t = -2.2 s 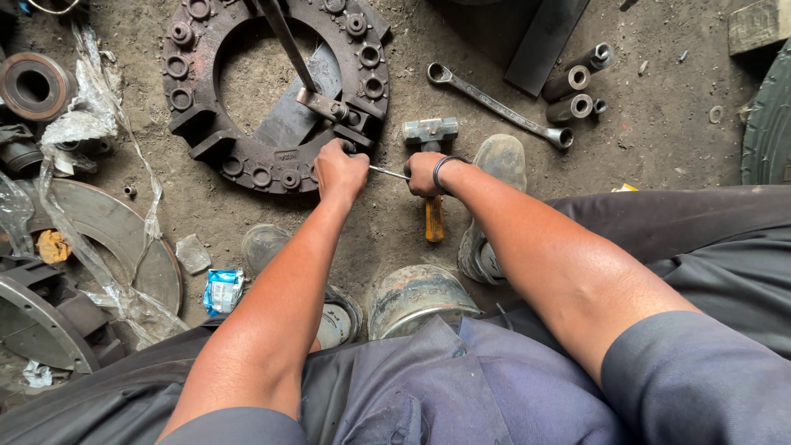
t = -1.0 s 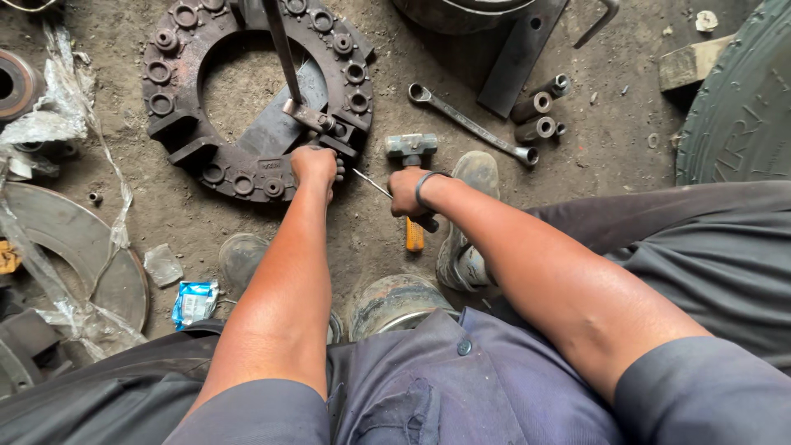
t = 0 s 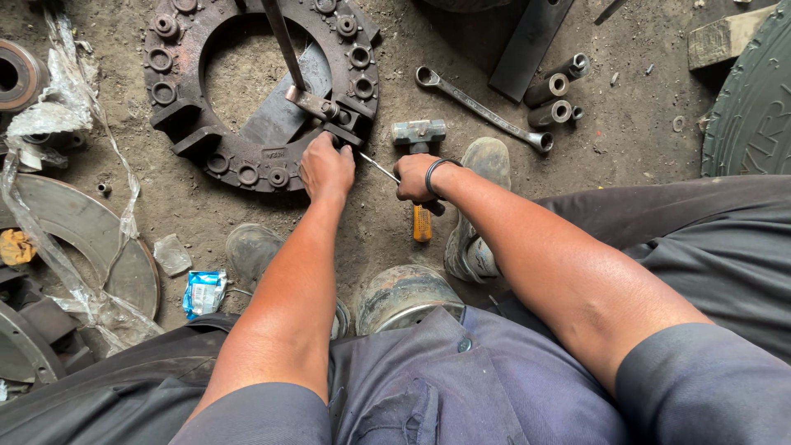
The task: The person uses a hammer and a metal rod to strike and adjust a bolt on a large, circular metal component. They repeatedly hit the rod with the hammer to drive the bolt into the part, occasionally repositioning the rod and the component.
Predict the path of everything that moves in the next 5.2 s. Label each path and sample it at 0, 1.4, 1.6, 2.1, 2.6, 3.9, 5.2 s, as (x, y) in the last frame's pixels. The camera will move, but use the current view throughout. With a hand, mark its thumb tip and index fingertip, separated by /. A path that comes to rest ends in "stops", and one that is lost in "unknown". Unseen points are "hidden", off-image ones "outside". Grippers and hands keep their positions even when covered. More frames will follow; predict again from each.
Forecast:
black-handled screwdriver: (397, 180) (390, 139) (382, 145) (377, 150) (393, 131) (415, 119) (444, 94)
small sledgehammer with orange handle: (420, 155) (420, 155) (420, 155) (420, 155) (420, 155) (420, 155) (436, 166)
right hand: (402, 196)/(407, 188) (380, 161)/(385, 164) (370, 166)/(359, 153) (366, 169)/(356, 148) (380, 147)/(380, 150) (410, 136)/(413, 134) (418, 171)/(438, 158)

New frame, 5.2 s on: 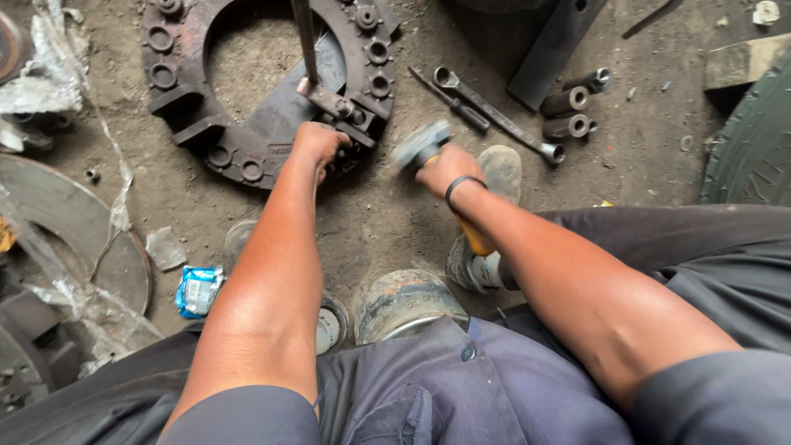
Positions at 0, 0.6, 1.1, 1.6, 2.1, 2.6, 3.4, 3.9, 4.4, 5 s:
small sledgehammer with orange handle: (445, 179) (370, 196) (370, 198) (368, 196) (369, 197) (380, 197) (396, 207) stops
right hand: (419, 174)/(439, 162) (372, 210)/(382, 203) (371, 215)/(382, 210) (371, 215)/(381, 201) (373, 214)/(381, 204) (380, 214)/(390, 202) (398, 219)/(406, 209) stops

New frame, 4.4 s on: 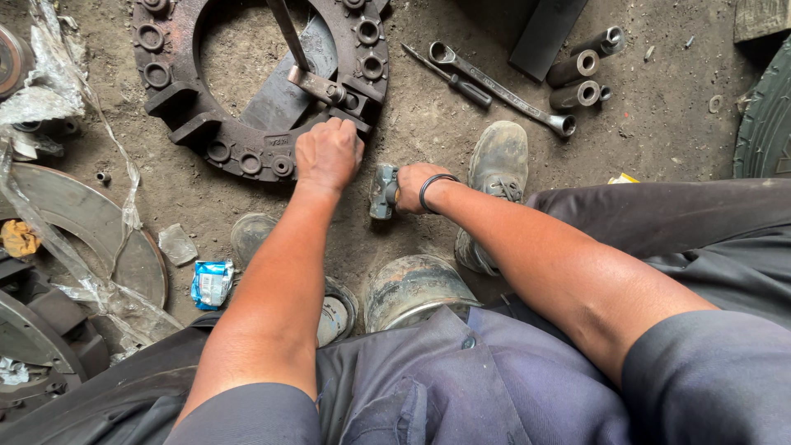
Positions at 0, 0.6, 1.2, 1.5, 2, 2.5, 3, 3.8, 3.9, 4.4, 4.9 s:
black-handled screwdriver: (447, 77) (447, 77) (447, 77) (435, 79) (422, 83) (383, 172) (380, 173) (370, 182) (371, 183) (369, 179) (367, 174)
small sledgehammer with orange handle: (397, 193) (395, 190) (422, 185) stops
left hand: (355, 136)/(348, 139) (359, 132)/(352, 134) (355, 138)/(344, 139) (331, 134)/(327, 140) (341, 141)/(337, 136) (341, 154)/(333, 136) stops
right hand: (402, 208)/(409, 193) (403, 207)/(411, 191) (408, 167)/(414, 156) (454, 102)/(458, 88) (426, 107)/(439, 93) (389, 183)/(400, 178) (378, 183)/(392, 182) (365, 182)/(373, 195) (365, 181)/(370, 196) (370, 176)/(370, 190) (366, 169)/(369, 184)

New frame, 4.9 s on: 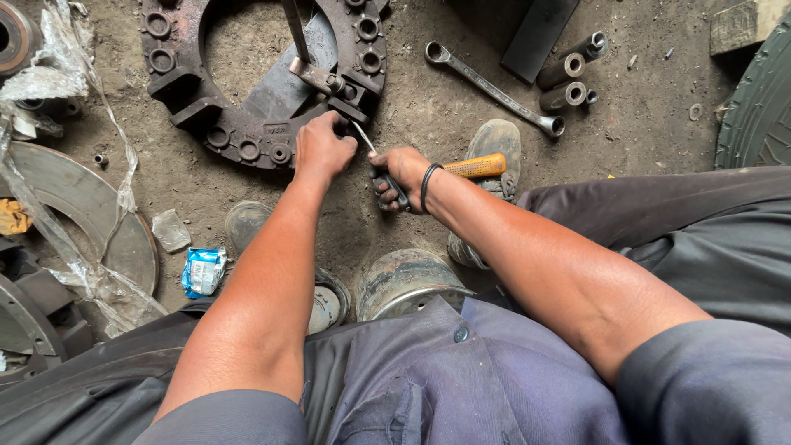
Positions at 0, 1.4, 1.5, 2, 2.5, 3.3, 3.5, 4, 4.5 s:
left hand: (348, 138)/(343, 124) (357, 141)/(335, 131) (358, 142)/(336, 131) (368, 144)/(344, 129) (374, 149)/(343, 129) (373, 152)/(348, 132) (373, 150)/(349, 132) (377, 147)/(343, 131) (381, 146)/(347, 132)
right hand: (372, 156)/(375, 171) (374, 165)/(377, 171) (375, 164)/(377, 171) (375, 164)/(378, 167) (377, 163)/(379, 165) (373, 162)/(378, 167) (371, 161)/(377, 164) (382, 156)/(388, 155) (381, 154)/(384, 160)

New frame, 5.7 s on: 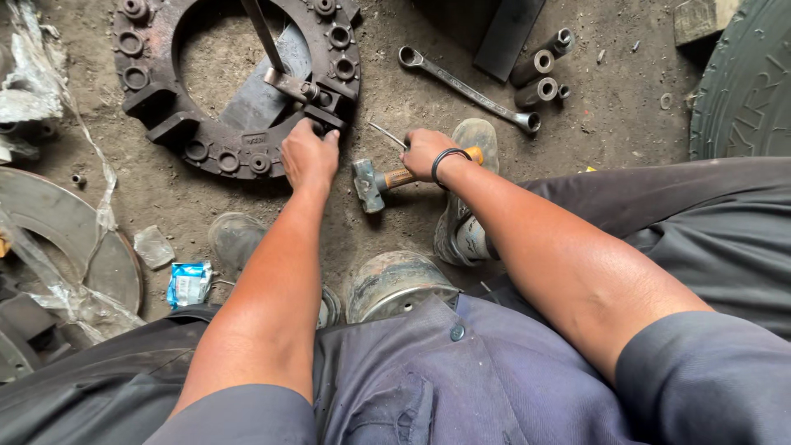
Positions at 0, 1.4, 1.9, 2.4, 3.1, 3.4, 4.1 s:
black-handled screwdriver: (407, 147) (401, 137) (414, 127) (411, 134) stops
small sledgehammer with orange handle: (405, 176) (405, 176) (405, 176) (358, 197) (318, 195) (339, 188) (322, 190)
left hand: (336, 133)/(319, 134) (332, 127)/(330, 133) (330, 136)/(326, 125) (275, 128)/(270, 126) (264, 129)/(256, 130) (263, 133)/(255, 135) (289, 129)/(288, 123)
right hand: (403, 155)/(410, 150) (397, 148)/(401, 140) (429, 135)/(423, 123) (373, 218)/(376, 203) (336, 208)/(345, 199) (367, 202)/(372, 191) (350, 204)/(356, 193)

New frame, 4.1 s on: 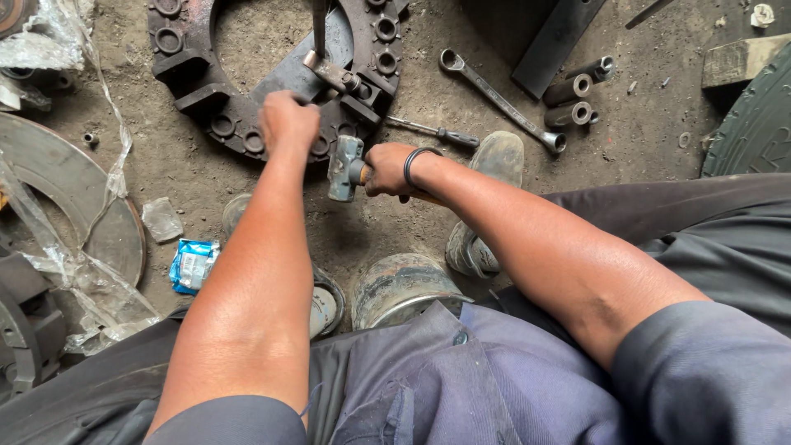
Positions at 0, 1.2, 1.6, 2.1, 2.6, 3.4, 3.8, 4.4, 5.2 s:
small sledgehammer with orange handle: (368, 174) (396, 193) (397, 192) (398, 192) (398, 191) (400, 192) (400, 192) (398, 191) (387, 179)
left hand: (312, 109)/(311, 103) (356, 118)/(350, 113) (361, 120)/(350, 118) (357, 119)/(353, 116) (361, 117)/(350, 115) (350, 113)/(355, 117) (352, 113)/(355, 118) (360, 115)/(352, 117) (298, 101)/(293, 109)
right hand: (369, 192)/(374, 181) (402, 210)/(417, 203) (403, 209)/(418, 201) (404, 208)/(419, 201) (404, 209)/(418, 202) (406, 208)/(418, 199) (407, 209)/(419, 198) (405, 208)/(417, 200) (389, 197)/(396, 186)

